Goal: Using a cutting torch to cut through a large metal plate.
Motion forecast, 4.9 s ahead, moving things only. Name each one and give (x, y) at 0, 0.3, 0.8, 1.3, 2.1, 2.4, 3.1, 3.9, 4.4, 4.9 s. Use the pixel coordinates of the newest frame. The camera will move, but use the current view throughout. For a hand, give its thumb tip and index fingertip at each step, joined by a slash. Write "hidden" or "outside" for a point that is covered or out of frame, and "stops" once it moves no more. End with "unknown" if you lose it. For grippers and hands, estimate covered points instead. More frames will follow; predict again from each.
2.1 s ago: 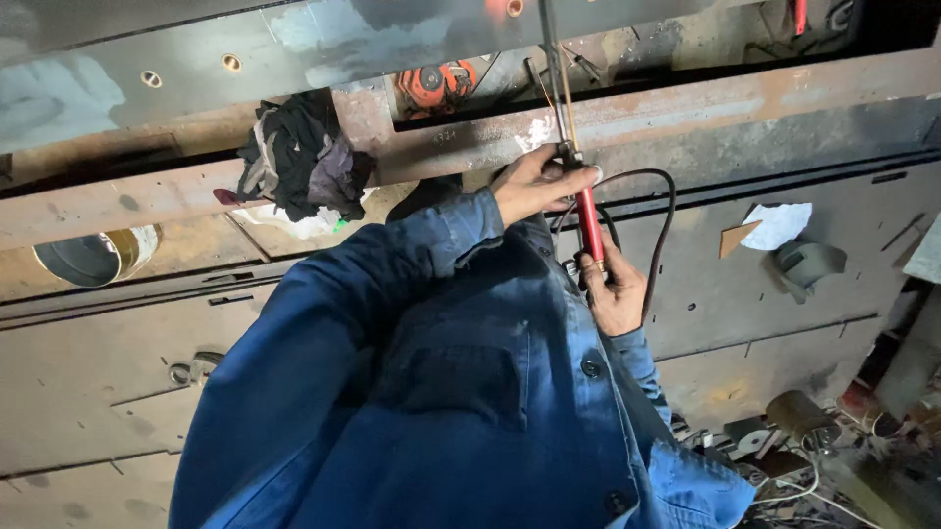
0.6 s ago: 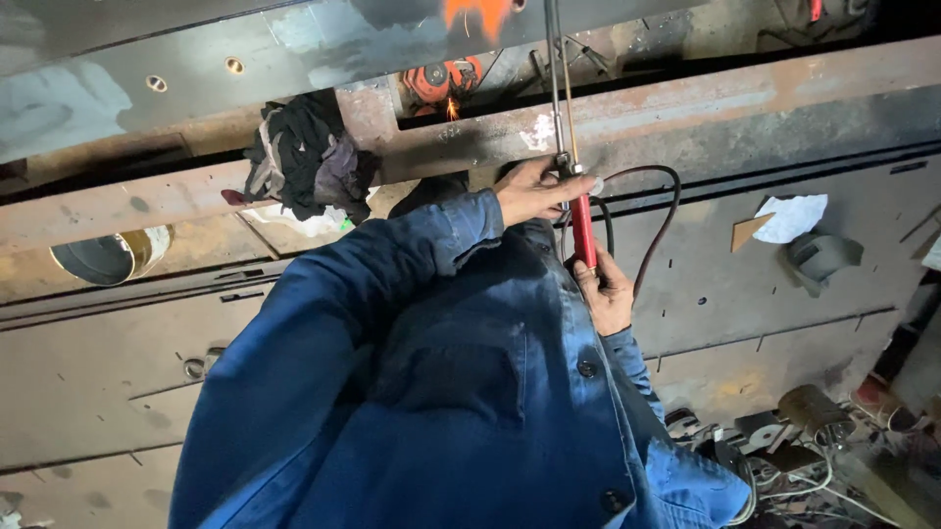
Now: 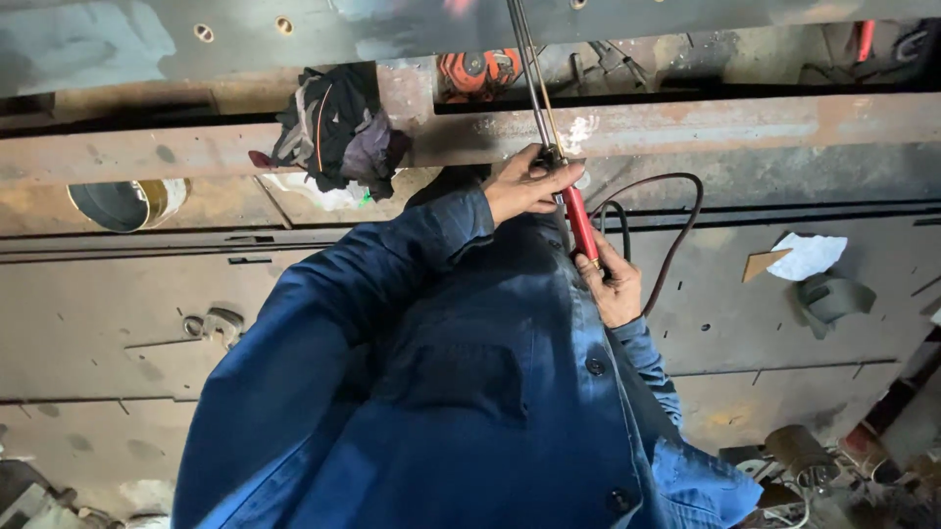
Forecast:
red-handled gas cutting torch: (563, 176) (553, 175) (592, 182) (536, 163) (570, 147) (520, 142) (629, 154) (618, 196) (618, 206) (613, 224)
left hand: (582, 172)/(565, 159) (573, 169)/(557, 160) (614, 176)/(592, 169) (544, 145)/(537, 144) (566, 129)/(564, 134) (510, 123)/(506, 125) (626, 139)/(617, 146) (617, 179)/(614, 199) (633, 187)/(609, 205) (640, 221)/(621, 226)
right hand: (574, 258)/(586, 227) (569, 261)/(580, 231) (588, 270)/(604, 244) (560, 245)/(569, 216) (581, 239)/(589, 213) (549, 228)/(554, 197) (613, 248)/(626, 223) (609, 283)/(623, 260) (607, 283)/(620, 263) (607, 296)/(618, 276)

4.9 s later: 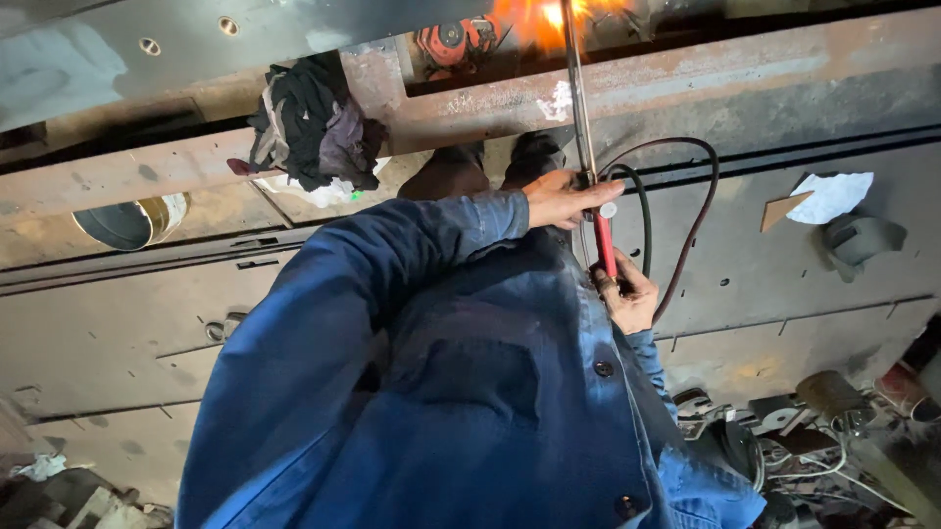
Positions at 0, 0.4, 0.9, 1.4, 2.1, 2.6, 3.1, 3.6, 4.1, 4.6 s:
red-handled gas cutting torch: (595, 195) (604, 184) (602, 182) (596, 178) (596, 178) (594, 184) (592, 190) (576, 193) stops
left hand: (620, 190)/(605, 196) (623, 173)/(593, 180) (617, 173)/(594, 183) (600, 157)/(586, 169) (620, 166)/(591, 176) (616, 175)/(590, 180) (612, 178)/(597, 185) (611, 159)/(580, 171) (609, 168)/(577, 169) (607, 164)/(573, 166)
right hand: (595, 271)/(606, 249) (596, 261)/(610, 240) (598, 261)/(612, 238) (593, 256)/(604, 233) (592, 257)/(605, 235) (590, 263)/(602, 241) (588, 265)/(599, 244) (585, 262)/(597, 244) (588, 256)/(593, 244) (584, 250)/(593, 240)

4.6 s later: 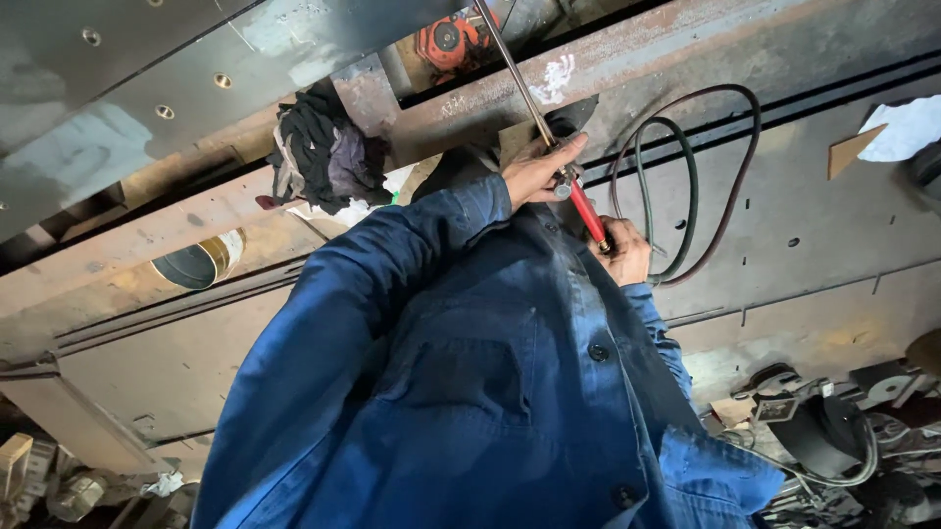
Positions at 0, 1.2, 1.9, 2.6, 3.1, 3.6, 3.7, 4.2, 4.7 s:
red-handled gas cutting torch: (566, 170) (562, 154) (587, 166) (576, 168) (563, 161) (534, 161) (530, 163) (537, 189) (604, 193)
left hand: (588, 142)/(564, 150) (594, 117)/(564, 127) (612, 139)/(583, 141) (588, 144)/(566, 143) (569, 142)/(538, 139) (530, 134)/(525, 145) (510, 134)/(520, 153) (541, 212)/(547, 187) (612, 179)/(618, 176)
right hand: (590, 233)/(597, 221) (581, 221)/(593, 207) (592, 237)/(601, 224) (588, 239)/(592, 229) (580, 234)/(583, 231) (565, 228)/(568, 223) (560, 231)/(562, 224) (576, 247)/(577, 233) (609, 256)/(620, 245)

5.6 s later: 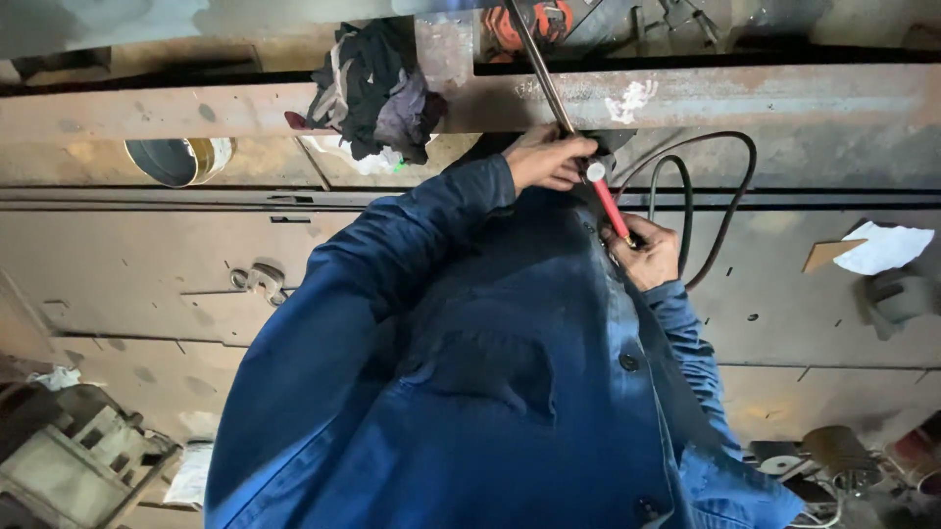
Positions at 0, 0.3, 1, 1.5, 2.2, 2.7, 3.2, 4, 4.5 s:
red-handled gas cutting torch: (587, 162) (567, 149) (597, 183) (555, 136) (639, 193) (619, 212) (645, 213) (648, 200) (649, 185)
left hand: (593, 144)/(569, 141) (574, 132)/(549, 123) (602, 173)/(590, 172) (561, 114)/(547, 118) (639, 165)/(644, 183) (635, 199)/(626, 191) (660, 215)/(657, 212) (661, 202)/(665, 191) (657, 182)/(670, 169)
right hand: (606, 235)/(610, 225) (600, 228)/(602, 215) (621, 259)/(621, 255) (597, 211)/(597, 203) (627, 264)/(632, 256) (636, 277)/(635, 279) (636, 282)/(642, 280) (647, 273)/(660, 268) (647, 256)/(662, 249)

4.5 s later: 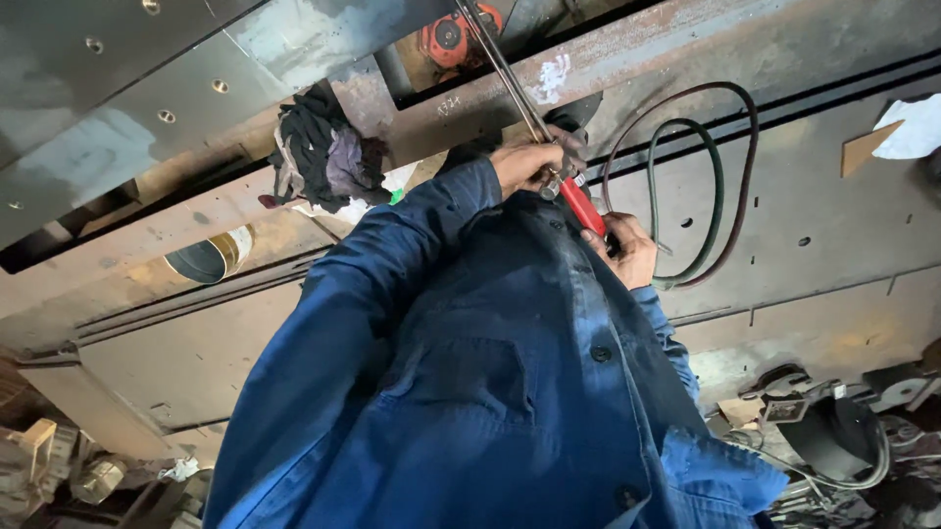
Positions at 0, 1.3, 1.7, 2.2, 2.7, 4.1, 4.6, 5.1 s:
red-handled gas cutting torch: (560, 168) (570, 161) (587, 157) (586, 154) (583, 156) (591, 166) (585, 165) (583, 166)
left hand: (563, 163)/(576, 146) (584, 155)/(585, 152) (600, 153)/(600, 148) (595, 148)/(602, 137) (587, 152)/(598, 138) (592, 156)/(600, 144) (588, 178)/(591, 151) (576, 199)/(583, 170)

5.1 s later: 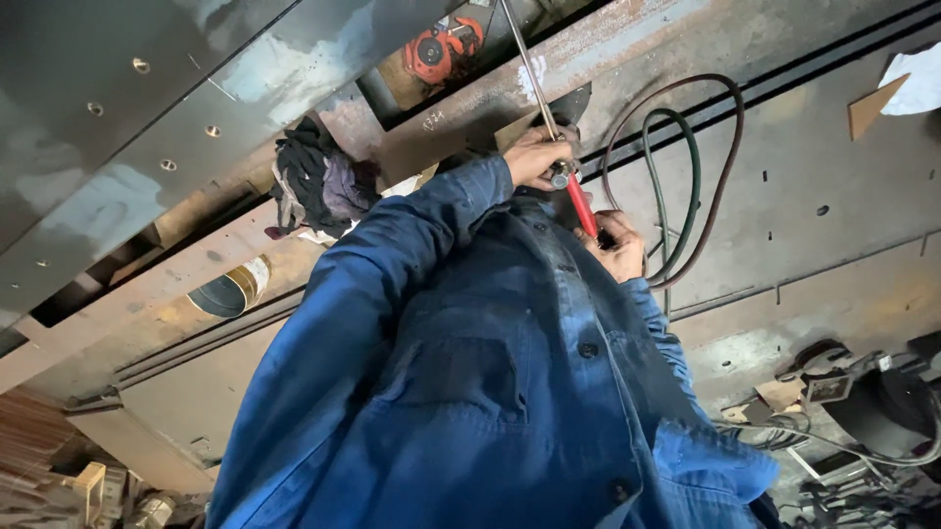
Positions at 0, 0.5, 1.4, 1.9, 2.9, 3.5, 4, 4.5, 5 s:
red-handled gas cutting torch: (565, 162) (564, 158) (569, 150) (580, 154) (589, 144) (588, 141) (589, 151) (585, 138) (578, 154)
left hand: (564, 195)/(567, 165) (574, 156)/(571, 147) (560, 180)/(569, 150) (588, 142)/(583, 134) (598, 136)/(590, 125) (603, 128)/(590, 123) (604, 139)/(587, 134) (603, 121)/(580, 113) (590, 144)/(575, 137)
right hand: (576, 232)/(587, 221) (576, 229)/(587, 218) (579, 216)/(590, 207) (587, 219)/(595, 208) (593, 209)/(592, 206) (597, 208)/(591, 210) (591, 219)/(588, 220) (593, 206)/(588, 207) (585, 221)/(583, 220)

